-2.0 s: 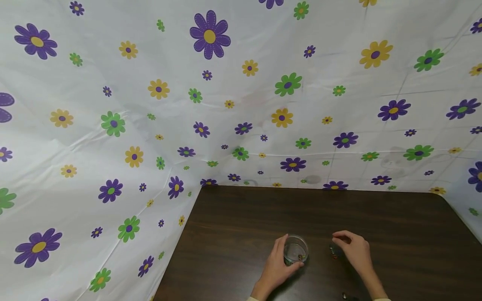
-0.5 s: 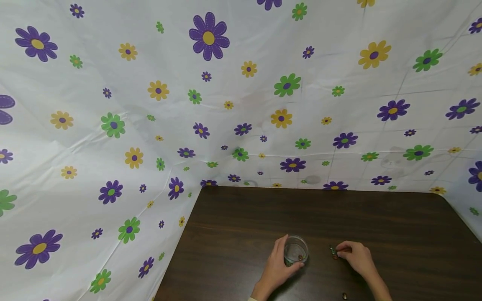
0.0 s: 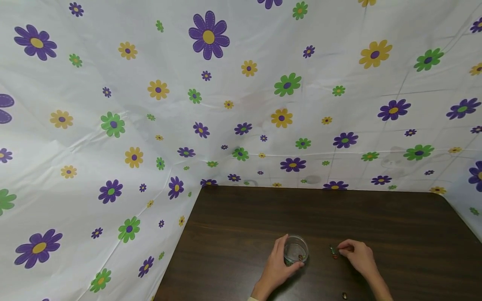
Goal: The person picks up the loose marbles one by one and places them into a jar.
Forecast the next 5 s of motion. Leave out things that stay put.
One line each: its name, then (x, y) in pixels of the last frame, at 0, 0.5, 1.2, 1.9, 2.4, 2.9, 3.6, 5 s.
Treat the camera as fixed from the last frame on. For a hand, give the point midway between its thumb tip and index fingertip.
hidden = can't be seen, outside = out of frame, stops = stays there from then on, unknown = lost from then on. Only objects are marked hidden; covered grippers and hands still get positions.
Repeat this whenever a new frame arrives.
blue marble: (337, 250) (340, 245) (327, 238) (303, 239) (298, 242) (297, 242) (289, 257) (289, 257)
right hand: (344, 251) (345, 246) (332, 238) (307, 240) (302, 245) (301, 245) (300, 245) (315, 241)

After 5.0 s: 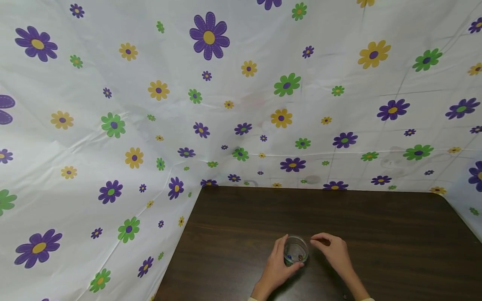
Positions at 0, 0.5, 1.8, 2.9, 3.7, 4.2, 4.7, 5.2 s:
reddish-brown marble: hidden hidden hidden (338, 252) (337, 243) (319, 236) (300, 239) (298, 243)
right hand: (316, 241) (325, 243) (339, 256) (343, 254) (341, 245) (323, 238) (305, 242) (302, 247)

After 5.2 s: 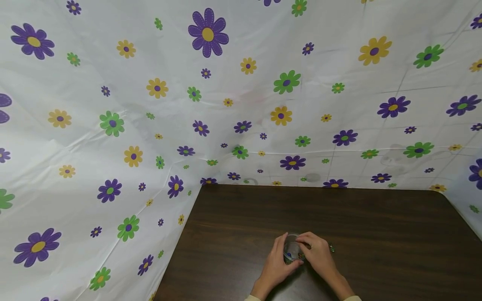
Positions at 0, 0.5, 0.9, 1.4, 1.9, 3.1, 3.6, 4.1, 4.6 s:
right hand: (302, 245) (302, 245) (301, 244) (310, 241) (320, 240) (336, 248) (336, 251) (338, 251) (338, 245)

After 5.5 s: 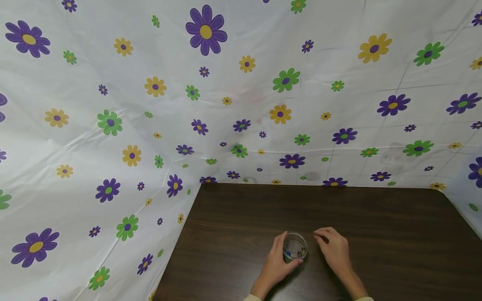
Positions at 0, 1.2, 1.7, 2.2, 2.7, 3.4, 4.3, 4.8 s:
green marble: (315, 235) (297, 243) stops
right hand: (319, 237) (302, 247) (301, 248) (301, 247) (301, 248) (300, 247) (326, 236) (333, 239)

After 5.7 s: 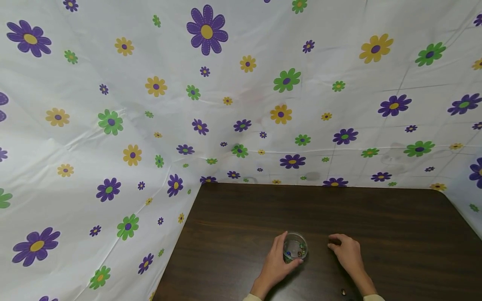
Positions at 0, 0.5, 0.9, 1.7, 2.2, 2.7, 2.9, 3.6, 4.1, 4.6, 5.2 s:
dark marble: (330, 243) (329, 242) (329, 242) (319, 234) (307, 234) (297, 239) (295, 240) stops
right hand: (333, 243) (333, 245) (334, 245) (323, 236) (311, 235) (300, 242) (299, 244) stops

